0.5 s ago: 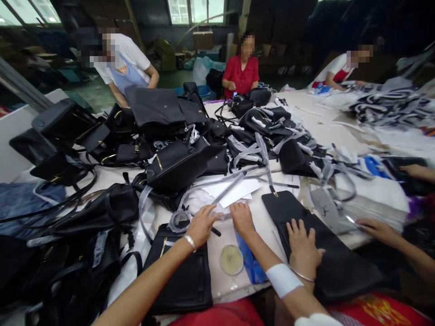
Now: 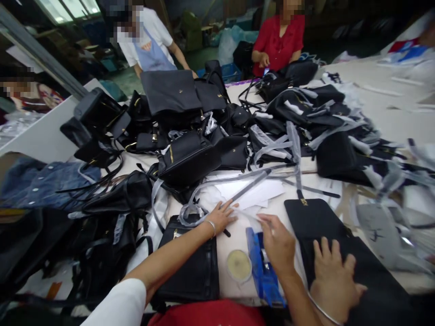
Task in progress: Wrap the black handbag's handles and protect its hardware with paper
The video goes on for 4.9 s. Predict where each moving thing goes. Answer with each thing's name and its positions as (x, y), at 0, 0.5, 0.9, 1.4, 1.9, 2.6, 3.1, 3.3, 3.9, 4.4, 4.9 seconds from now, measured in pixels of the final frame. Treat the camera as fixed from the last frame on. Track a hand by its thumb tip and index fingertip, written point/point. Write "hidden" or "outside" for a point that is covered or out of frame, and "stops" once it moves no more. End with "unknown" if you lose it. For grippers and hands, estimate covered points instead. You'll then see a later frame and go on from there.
flat black handbag with gold zipper and buckles: (188, 263) (188, 263) (185, 267) (168, 279) (172, 278) (177, 270) (182, 265) (182, 267) (185, 268) (178, 274) (179, 275)
small white wrapping paper: (250, 214) (175, 243) (169, 255) (194, 269) (202, 269) (213, 260) (219, 256) (215, 256) (216, 260) (218, 256) (229, 267)
left hand: (230, 225)/(241, 220) (175, 241)/(185, 237) (167, 254)/(172, 246) (196, 278)/(206, 259) (198, 262)/(211, 248) (216, 250)/(223, 252) (223, 251)/(226, 242) (223, 247)/(227, 255) (223, 253)/(224, 258) (221, 260)/(219, 249) (224, 269)/(232, 264)
right hand: (261, 222)/(258, 218) (194, 251)/(195, 248) (200, 255)/(204, 251) (199, 255)/(200, 251) (208, 246)/(211, 242) (225, 251)/(216, 245) (224, 240)/(222, 242) (237, 240)/(238, 235) (221, 243)/(221, 250) (223, 251)/(225, 259) (232, 257)/(231, 263)

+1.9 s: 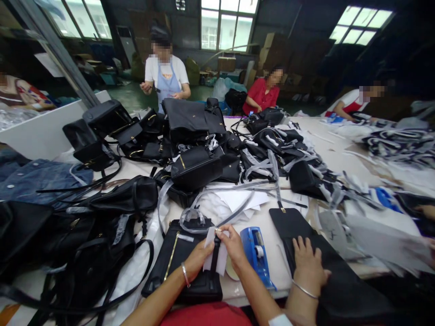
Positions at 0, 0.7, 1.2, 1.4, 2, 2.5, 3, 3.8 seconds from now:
flat black handbag with gold zipper and buckles: (186, 264) (190, 258) (191, 256) (189, 260) (193, 260) (188, 264) stops
small white wrapping paper: (215, 251) (223, 245) (226, 246) (221, 248) (222, 250) (226, 243) (234, 253) (223, 260)
left hand: (215, 241)/(221, 235) (225, 237)/(228, 242) (230, 239)/(230, 234) (228, 239)/(230, 247) (228, 244)/(229, 248) (229, 245)/(226, 239) (230, 255)/(236, 252) (232, 255)/(225, 248)
right hand: (220, 232)/(220, 231) (234, 235)/(225, 234) (229, 232)/(226, 235) (238, 233)/(238, 231) (227, 235)/(226, 242) (230, 239)/(231, 247) (237, 242)/(236, 249) (268, 265)/(266, 265)

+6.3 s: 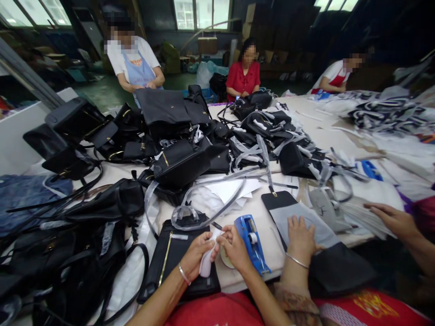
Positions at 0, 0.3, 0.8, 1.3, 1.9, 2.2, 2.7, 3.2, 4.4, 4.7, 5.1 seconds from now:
left hand: (215, 241)/(216, 239) (213, 238)/(213, 236) (210, 246)/(216, 251) (209, 252)/(216, 254) (216, 256)/(213, 258) (219, 256)/(216, 259) (219, 257)/(216, 255) (215, 255)/(212, 255) (208, 240)/(210, 248) (211, 242)/(213, 248) (211, 244)/(216, 245)
right hand: (219, 237)/(221, 233) (220, 237)/(222, 234) (217, 234)/(217, 232) (212, 261)/(215, 247) (253, 272)/(252, 257) (264, 262)/(264, 269) (272, 280)/(270, 289) (239, 275)/(235, 273) (211, 247)/(212, 250) unknown

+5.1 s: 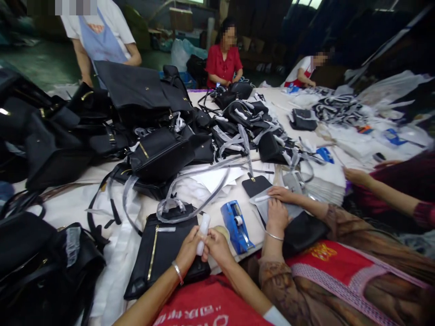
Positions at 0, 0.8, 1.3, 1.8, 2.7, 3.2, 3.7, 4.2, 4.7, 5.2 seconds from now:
flat black handbag with gold zipper and buckles: (168, 254) (172, 256) (172, 253) (171, 252) (157, 270) (155, 265) (156, 263) (161, 260) (159, 265) (157, 268)
small white wrapping paper: hidden hidden hidden (243, 183) (131, 266) (122, 261) (127, 258) (134, 256) (130, 258) (124, 263)
left hand: (200, 232)/(205, 231) (137, 286)/(147, 269) (138, 268)/(146, 268) (141, 253)/(148, 250) (119, 259)/(121, 242) (120, 259)/(124, 247) (119, 260)/(125, 247) (129, 256)/(126, 251) (125, 257)/(132, 245) (124, 259)/(129, 244)
right hand: (201, 234)/(201, 238) (215, 232)/(216, 238) (229, 186)/(230, 188) (249, 189)/(250, 189) (133, 271)/(127, 254) (123, 260)/(125, 244) (126, 254)/(128, 243) (135, 247)/(137, 242) (132, 249)/(137, 246) (129, 248)/(131, 238)

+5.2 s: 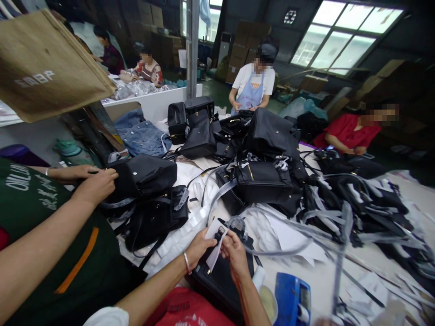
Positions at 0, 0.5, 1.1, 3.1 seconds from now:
flat black handbag with gold zipper and buckles: (226, 272) (227, 273) (233, 264) (239, 274)
small white wrapping paper: (215, 244) (218, 242) (227, 242) (227, 254)
left hand: (219, 242)/(221, 233) (221, 241)/(226, 236) (228, 246)/(230, 242) (234, 250)/(227, 243)
right hand: (227, 238)/(224, 230) (224, 233)/(228, 241) (233, 239)/(231, 246) unknown

